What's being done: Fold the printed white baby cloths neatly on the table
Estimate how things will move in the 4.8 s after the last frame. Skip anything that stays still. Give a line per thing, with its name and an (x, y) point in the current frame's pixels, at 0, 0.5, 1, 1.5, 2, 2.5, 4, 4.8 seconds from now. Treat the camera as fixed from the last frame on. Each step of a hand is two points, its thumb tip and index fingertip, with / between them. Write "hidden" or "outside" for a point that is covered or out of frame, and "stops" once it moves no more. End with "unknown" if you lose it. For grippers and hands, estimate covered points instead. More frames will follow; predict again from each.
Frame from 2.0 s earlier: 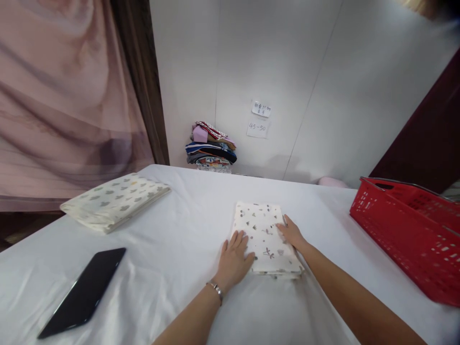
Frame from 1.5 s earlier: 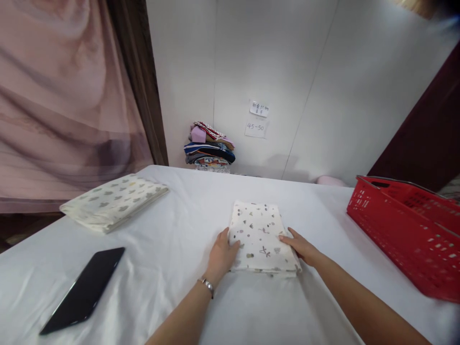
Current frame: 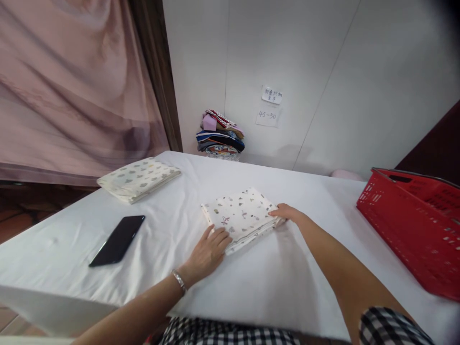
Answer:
left hand: (217, 249)/(233, 239) (213, 240)/(220, 229) (220, 232)/(221, 233) (225, 236)/(228, 230) (224, 233)/(226, 233) (225, 230)/(226, 232) (205, 235)/(201, 221) (203, 228)/(201, 233)
right hand: (269, 214)/(273, 211) (278, 229)/(275, 224) (254, 234)/(249, 234) (254, 238)/(249, 236) (254, 239)/(250, 236) (253, 239)/(249, 236) (255, 238)/(252, 239) (258, 237)/(255, 235)

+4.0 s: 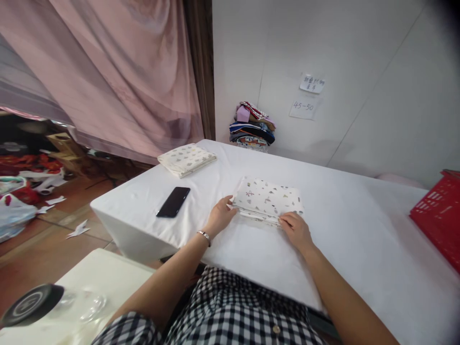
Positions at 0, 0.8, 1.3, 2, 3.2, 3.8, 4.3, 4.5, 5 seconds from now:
folded white baby cloth with small colorful prints: (268, 201) (268, 201) (268, 201) (269, 201) (267, 200) (268, 198) (272, 197) (272, 197) (295, 201)
left hand: (236, 209)/(234, 197) (236, 203)/(233, 207) (237, 198)/(235, 206) (235, 204)/(233, 210) (234, 208)/(246, 206) (236, 211)/(248, 206) (250, 215)/(260, 199) (246, 212)/(256, 197) (264, 189)/(266, 166)
right hand: (282, 220)/(278, 221) (285, 220)/(282, 218) (305, 216)/(311, 229) (304, 220)/(308, 228) (302, 232)/(288, 219) (309, 220)/(292, 206) (312, 202)/(292, 192) (314, 204)/(295, 193) (362, 191)/(339, 174)

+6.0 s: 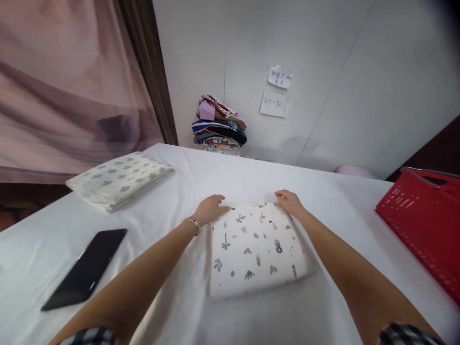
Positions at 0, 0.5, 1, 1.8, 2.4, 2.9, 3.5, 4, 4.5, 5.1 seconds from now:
left hand: (229, 206)/(225, 200) (237, 212)/(234, 211) (237, 213)/(237, 213) (238, 213)/(238, 212) (239, 206)/(236, 209) (236, 206)/(234, 209) (235, 206)/(233, 209) (249, 225)/(245, 209) (250, 226)/(244, 209) (237, 229)/(230, 213)
right hand: (279, 198)/(273, 195) (272, 208)/(270, 206) (267, 211)/(262, 208) (265, 212)/(262, 214) (266, 203)/(265, 206) (263, 201)/(263, 206) (256, 222)/(256, 207) (256, 219)/(256, 205) (260, 216)/(262, 203) (258, 232)/(260, 218)

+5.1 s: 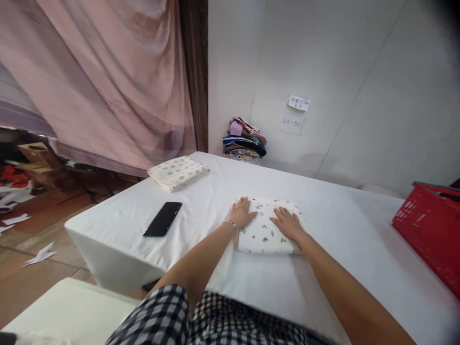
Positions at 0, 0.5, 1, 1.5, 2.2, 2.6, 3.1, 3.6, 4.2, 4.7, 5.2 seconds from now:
folded white baby cloth with small colorful prints: (267, 225) (272, 226) (280, 227) (291, 227) (291, 229) (290, 228) (288, 228) stops
left hand: (256, 213)/(251, 202) (244, 220)/(238, 211) (256, 228)/(246, 219) (253, 220)/(254, 217) (254, 221)/(256, 222) (257, 225)/(259, 227) (259, 226)/(262, 229) (261, 220)/(261, 225) (257, 222)/(259, 227) (257, 218)/(260, 215) (268, 226)/(270, 226)
right hand: (273, 218)/(275, 210) (308, 232)/(310, 227) (312, 225)/(316, 216) (279, 232)/(278, 221) (273, 237)/(271, 231) (272, 236)/(269, 227) (275, 234)/(271, 227) (267, 225)/(267, 224) (265, 220)/(261, 219) (263, 222)/(259, 222) (284, 222)/(285, 214)

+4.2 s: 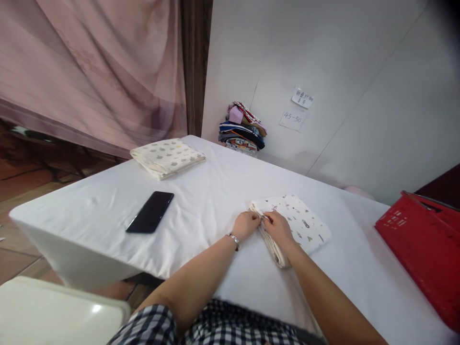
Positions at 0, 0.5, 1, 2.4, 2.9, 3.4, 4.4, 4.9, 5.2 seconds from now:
folded white baby cloth with small colorful prints: (289, 227) (291, 228) (286, 226) (284, 229) (279, 232) stops
left hand: (258, 219)/(259, 225) (259, 217)/(262, 213) (270, 226)/(272, 225) (261, 215)/(262, 219) (255, 214)/(255, 211) (260, 200)/(263, 200) (259, 197)/(257, 198) (272, 203)/(273, 195) (277, 214)/(271, 202)
right hand: (266, 219)/(262, 217) (265, 221)/(260, 220) (284, 220)/(284, 212) (306, 222)/(311, 224) (308, 217)/(303, 217) (289, 208)/(286, 208) stops

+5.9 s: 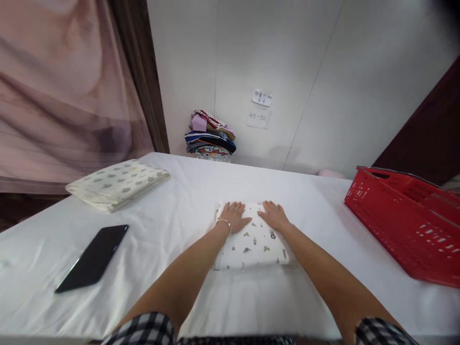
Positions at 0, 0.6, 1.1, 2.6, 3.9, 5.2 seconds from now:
folded white baby cloth with small colorful prints: (252, 236) (252, 233) (253, 234) (248, 236) (231, 236) (231, 239)
left hand: (251, 218)/(246, 206) (251, 218)/(246, 205) (250, 244)/(242, 224) (221, 211)/(210, 200) (223, 219)/(221, 211) (221, 219)/(219, 212)
right hand: (258, 212)/(261, 203) (263, 214)/(268, 205) (263, 212)/(268, 203) (278, 244)/(288, 228) (241, 204)/(239, 201) (239, 200)/(240, 202)

